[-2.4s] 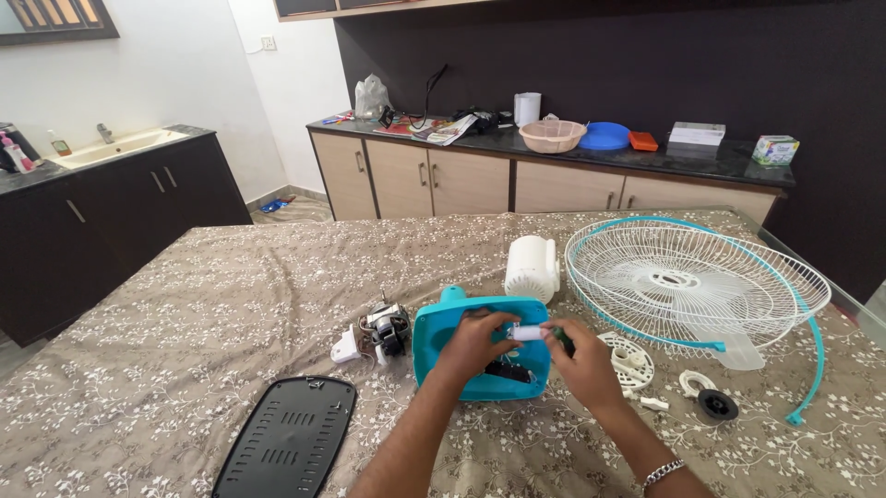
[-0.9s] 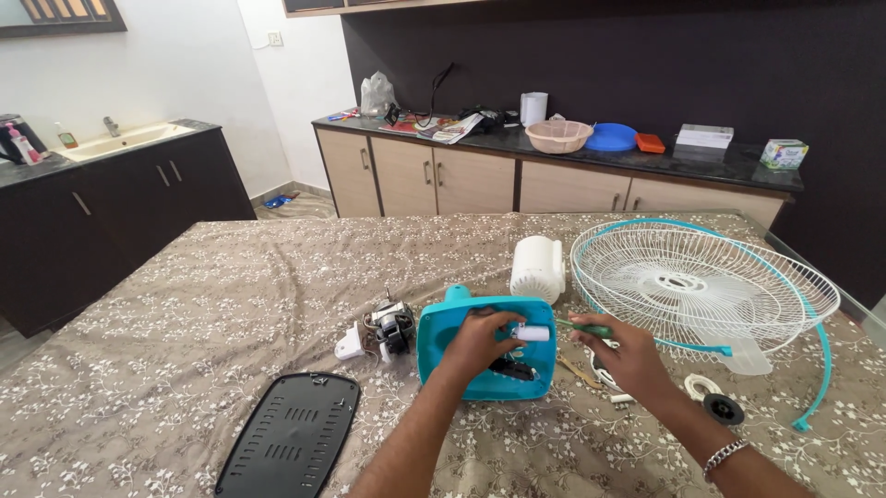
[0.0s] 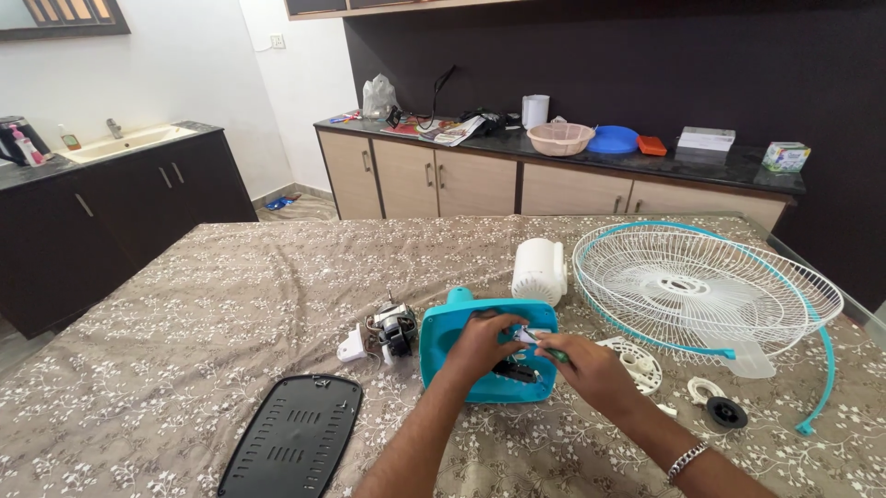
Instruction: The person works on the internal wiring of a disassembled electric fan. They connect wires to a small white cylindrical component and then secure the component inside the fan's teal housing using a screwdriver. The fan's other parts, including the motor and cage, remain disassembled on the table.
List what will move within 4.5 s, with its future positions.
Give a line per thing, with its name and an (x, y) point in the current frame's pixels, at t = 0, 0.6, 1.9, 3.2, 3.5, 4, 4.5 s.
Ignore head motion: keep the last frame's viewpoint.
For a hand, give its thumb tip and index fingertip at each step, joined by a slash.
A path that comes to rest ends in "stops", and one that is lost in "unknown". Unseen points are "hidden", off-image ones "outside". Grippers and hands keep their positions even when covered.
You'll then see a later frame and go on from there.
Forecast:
white cylindrical capacitor: (534, 335) (530, 336) (535, 335) (537, 334) (532, 336) (537, 337) (535, 353)
green-handled screwdriver: (550, 350) (549, 349) (551, 344) (548, 342) (544, 347) (553, 356) (564, 378)
left hand: (526, 350)/(526, 322) (525, 349)/(526, 323) (522, 348)/(525, 323) (520, 349)/(525, 323) (524, 350)/(524, 323) (527, 354)/(525, 324) (528, 371)/(520, 344)
right hand: (542, 361)/(545, 341) (541, 356)/(546, 339) (535, 363)/(540, 345) (535, 373)/(526, 361) (526, 370)/(538, 360) (555, 364)/(542, 345) (533, 401)/(554, 381)

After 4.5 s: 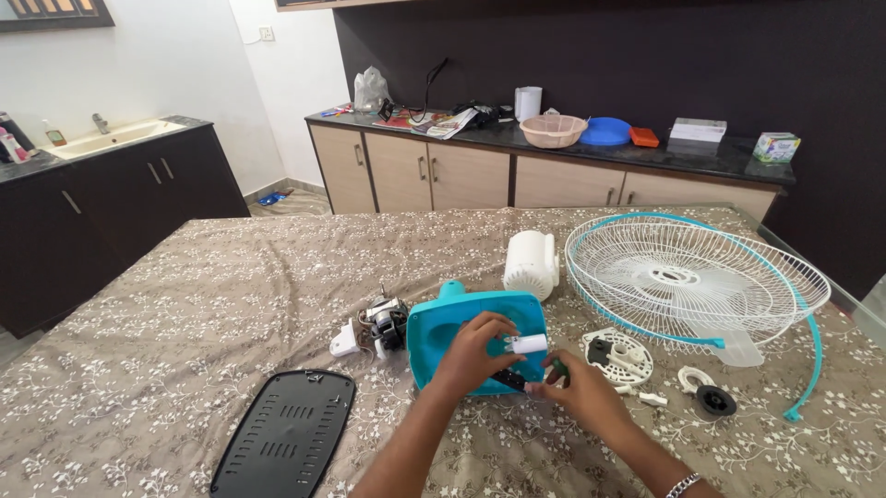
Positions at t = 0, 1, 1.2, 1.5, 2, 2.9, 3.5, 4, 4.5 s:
white cylindrical capacitor: (529, 343) (490, 330) (492, 335) (482, 349) (468, 366) (464, 345) (461, 349) stops
green-handled screwdriver: (558, 368) (549, 367) (548, 366) (557, 345) (539, 329) (525, 330) (523, 348) stops
black switch block: (511, 379) (514, 379) (515, 379) (531, 357) (517, 342) (511, 345) stops
left hand: (521, 362)/(513, 335) (500, 346)/(479, 342) (491, 347)/(482, 351) (485, 361)/(467, 349) (481, 373)/(474, 358) (476, 356)/(467, 342) (475, 357)/(463, 341) (474, 362)/(465, 351) (476, 358)/(469, 341)
right hand: (527, 390)/(547, 371) (537, 369)/(530, 365) (531, 368)/(527, 361) (540, 345)/(537, 339) (523, 326)/(524, 321) (521, 340)/(525, 315) (505, 359)/(513, 329) (509, 354)/(512, 332) (516, 348)/(517, 331)

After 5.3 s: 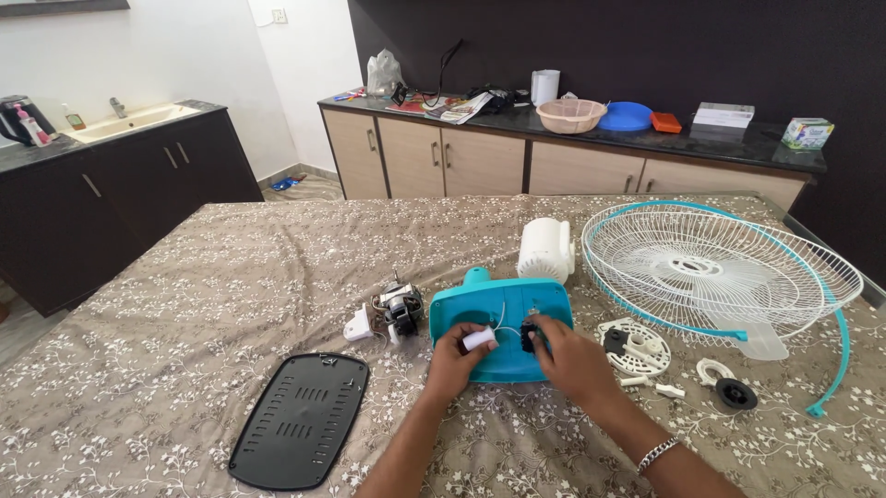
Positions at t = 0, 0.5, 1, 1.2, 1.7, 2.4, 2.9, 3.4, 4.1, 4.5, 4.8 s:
white cylindrical capacitor: (478, 339) (477, 341) (479, 341) (483, 340) (483, 344) (488, 360) (489, 356) (482, 347) stops
green-handled screwdriver: (543, 336) (543, 336) (559, 359) (555, 354) (542, 369) (528, 370) (527, 370) (544, 374) (545, 356) stops
left hand: (493, 344)/(486, 331) (491, 347)/(485, 334) (494, 349)/(487, 336) (497, 346)/(490, 332) (498, 347)/(488, 334) (501, 368)/(496, 347) (504, 363)/(495, 334) (501, 350)/(488, 332) stops
right hand: (532, 337)/(532, 320) (532, 332)/(533, 316) (544, 364)/(551, 350) (545, 359)/(549, 340) (518, 371)/(520, 359) (510, 369)/(510, 361) (513, 372)/(512, 360) (568, 352)/(544, 362) (536, 356)/(535, 358) (532, 362)/(527, 365) (529, 364)/(522, 365)

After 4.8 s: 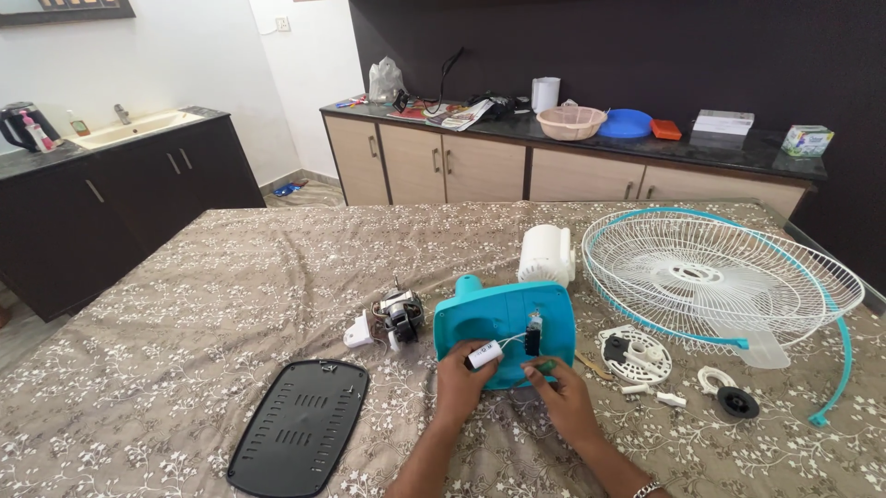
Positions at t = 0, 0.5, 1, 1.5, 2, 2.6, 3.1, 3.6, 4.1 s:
white cylindrical capacitor: (483, 356) (480, 347) (487, 347) (488, 343) (497, 348) (492, 342) (502, 342) (501, 350) (500, 356)
green-handled screwdriver: (545, 367) (563, 368) (559, 345) (561, 344) (571, 337) (563, 336) (532, 348) (526, 358) (525, 362)
left hand: (499, 357)/(489, 344) (496, 353)/(481, 331) (499, 350)/(493, 335) (499, 348)/(493, 332) (510, 356)/(505, 339) (501, 348)/(493, 333) (502, 347)/(494, 338) (456, 346)/(445, 341) (460, 405)/(455, 399)
right hand: (530, 370)/(524, 371) (540, 362)/(555, 376) (531, 356)/(553, 351) (541, 345)/(551, 344) (557, 340)/(562, 338) (553, 337)/(557, 326) (516, 357)/(529, 327) (512, 365)/(515, 341) (512, 370)/(512, 344)

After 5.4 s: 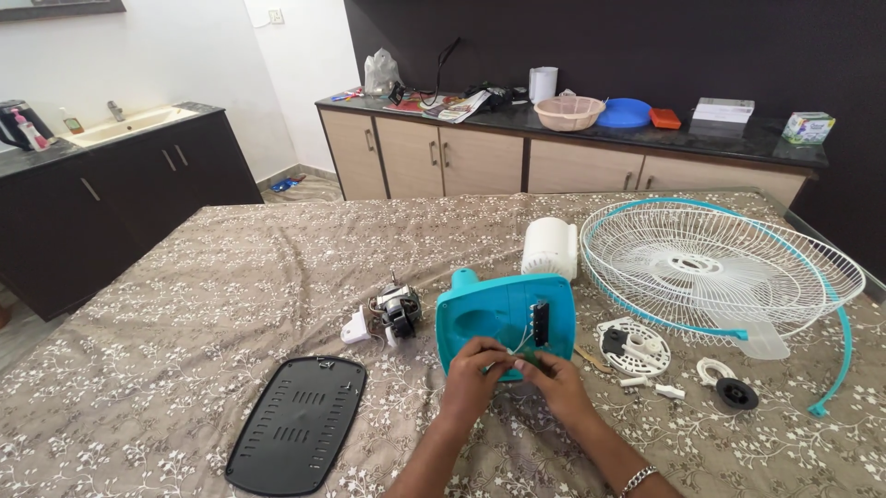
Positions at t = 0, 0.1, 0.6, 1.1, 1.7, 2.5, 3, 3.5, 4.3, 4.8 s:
white cylindrical capacitor: (498, 364) (498, 362) (502, 361) (500, 358) (486, 329) (498, 342) (503, 347) stops
green-handled screwdriver: (530, 361) (529, 359) (555, 355) (545, 363) (546, 362) (547, 357) (545, 353) (543, 356) stops
left hand: (509, 364)/(509, 356) (508, 367)/(511, 357) (510, 373)/(486, 351) (505, 365)/(493, 340) (492, 337)/(481, 317) (506, 349)/(495, 338) (513, 354)/(498, 344) (514, 356)/(497, 346) (516, 361)/(509, 338) (516, 360)/(512, 339)
right hand: (521, 365)/(515, 364) (521, 366)/(515, 365) (534, 361)/(536, 358) (526, 371)/(527, 367) (528, 369)/(523, 363) (527, 360)/(525, 354) (528, 357)/(527, 350) (526, 359)/(523, 351) stops

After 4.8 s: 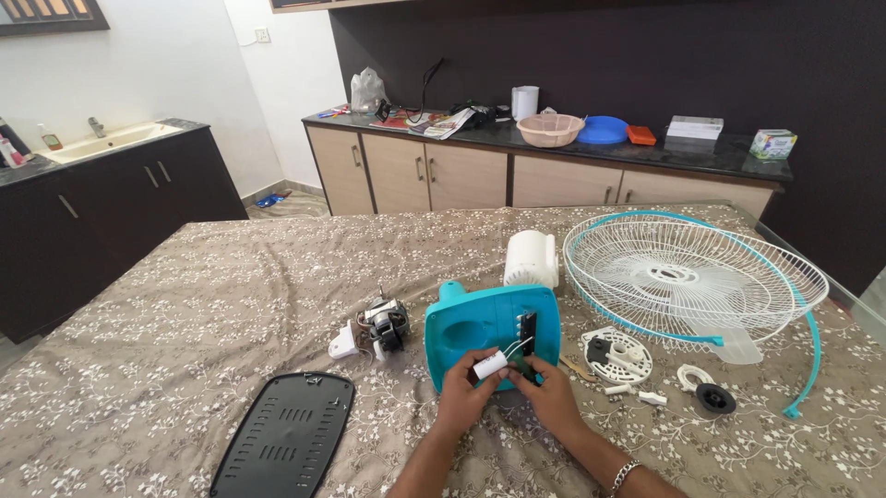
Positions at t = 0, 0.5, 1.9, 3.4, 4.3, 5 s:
white cylindrical capacitor: (489, 365) (485, 366) (469, 355) (477, 357) (474, 352) (476, 349)
green-handled screwdriver: (525, 368) (523, 369) (544, 379) (517, 363) (513, 356) (514, 356)
left hand: (503, 372)/(498, 351) (501, 372)/(494, 353) (481, 360)/(471, 343) (483, 365)/(459, 340) (480, 363)/(464, 349) (482, 360)/(464, 347)
right hand: (511, 372)/(511, 369) (507, 378)/(510, 373) (528, 362)/(511, 352) (499, 360)/(495, 357) stops

